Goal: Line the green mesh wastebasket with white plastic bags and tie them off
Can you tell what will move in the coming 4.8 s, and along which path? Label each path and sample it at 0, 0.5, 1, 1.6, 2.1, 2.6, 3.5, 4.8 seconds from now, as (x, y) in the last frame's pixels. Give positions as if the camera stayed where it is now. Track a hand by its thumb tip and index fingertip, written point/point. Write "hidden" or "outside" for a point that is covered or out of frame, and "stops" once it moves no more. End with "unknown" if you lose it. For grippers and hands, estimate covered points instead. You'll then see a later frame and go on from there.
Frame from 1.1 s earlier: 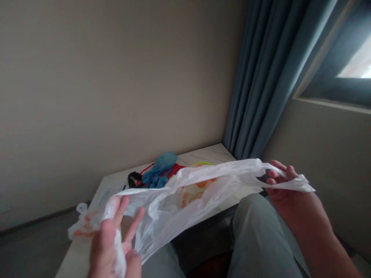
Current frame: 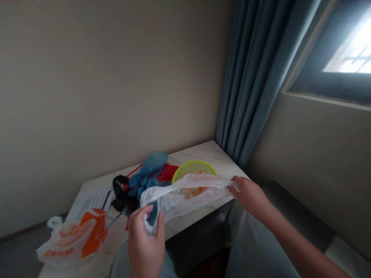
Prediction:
white plastic bag with orange print: (188, 193) (192, 187) (196, 183) stops
left hand: (162, 213)/(153, 208) (167, 199)/(160, 210) (181, 184)/(179, 180) (176, 168)/(177, 172) unknown
right hand: (229, 186)/(230, 184) (213, 175)/(216, 170) (212, 165)/(210, 166) (206, 160)/(207, 163) (204, 168)/(205, 169) (210, 163)/(210, 165) (221, 176)/(218, 174) (219, 193)/(217, 193)

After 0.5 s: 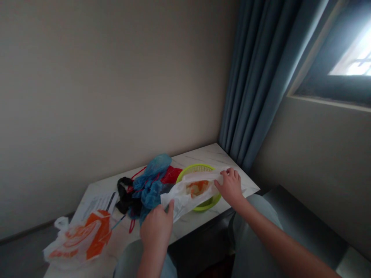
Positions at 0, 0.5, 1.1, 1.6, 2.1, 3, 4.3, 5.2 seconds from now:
white plastic bag with orange print: (196, 190) (200, 187) (200, 182) (200, 184) (201, 184) (199, 183) (201, 184) (202, 187)
left hand: (172, 202)/(164, 213) (185, 187)/(183, 183) (180, 171)/(181, 175) unknown
right hand: (217, 178)/(220, 174) (216, 168)/(214, 170) (210, 163)/(211, 167) (208, 171)/(209, 172) (213, 167)/(214, 169) (225, 179)/(222, 178) (224, 197)/(221, 197) (227, 200)/(225, 200)

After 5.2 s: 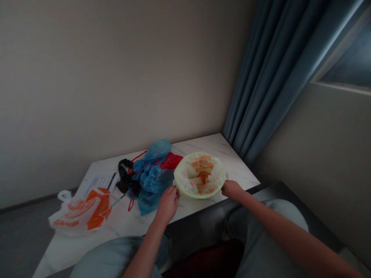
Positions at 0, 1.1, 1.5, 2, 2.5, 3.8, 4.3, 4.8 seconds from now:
left hand: (177, 196)/(179, 197) (160, 182)/(168, 187) (169, 181)/(183, 191) (178, 184)/(181, 187) (179, 186)/(181, 188) (179, 185)/(180, 192) (180, 186)/(177, 190) (182, 186)/(180, 187)
right hand: (224, 191)/(222, 190) (234, 158)/(230, 156) (221, 154)/(215, 160) (216, 157)/(213, 161) (214, 159)/(210, 163) (215, 158)/(214, 161) (214, 158)/(216, 161) (214, 157)/(217, 158)

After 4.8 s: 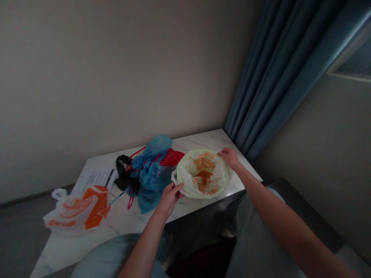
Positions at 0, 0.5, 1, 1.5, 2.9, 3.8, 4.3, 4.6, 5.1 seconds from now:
left hand: (185, 185)/(183, 185) (185, 186)/(184, 189) (176, 175)/(184, 177) (181, 172)/(183, 172) (179, 172)/(180, 172) (179, 172)/(176, 174) (180, 176)/(177, 177) (177, 168)/(176, 172) (182, 168)/(186, 169)
right hand: (217, 154)/(221, 155) (217, 153)/(219, 154) (224, 153)/(225, 157) (227, 165)/(223, 170) (226, 168)/(224, 169) (224, 165)/(224, 165) (221, 160)/(222, 160) (225, 154)/(225, 155) (230, 167)/(230, 170)

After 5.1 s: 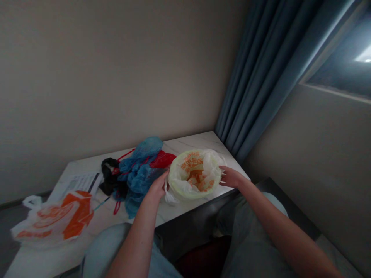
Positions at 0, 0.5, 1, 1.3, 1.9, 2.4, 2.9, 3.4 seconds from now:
right hand: (219, 168)/(220, 171) (216, 176)/(217, 177) (214, 174)/(220, 174) (214, 173)/(221, 175) (219, 163)/(218, 174) (219, 147)/(216, 152) (203, 150)/(206, 156) (203, 148)/(204, 150)

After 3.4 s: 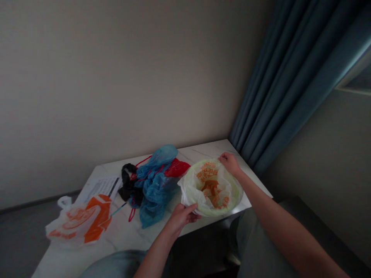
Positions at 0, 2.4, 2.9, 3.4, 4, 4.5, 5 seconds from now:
left hand: (199, 204)/(198, 206) (202, 205)/(202, 206) (190, 204)/(194, 206) (193, 204)/(195, 210) (207, 211)/(209, 216) (171, 184)/(175, 189) (185, 180)/(185, 181)
right hand: (219, 158)/(220, 160) (209, 162)/(208, 166) unknown

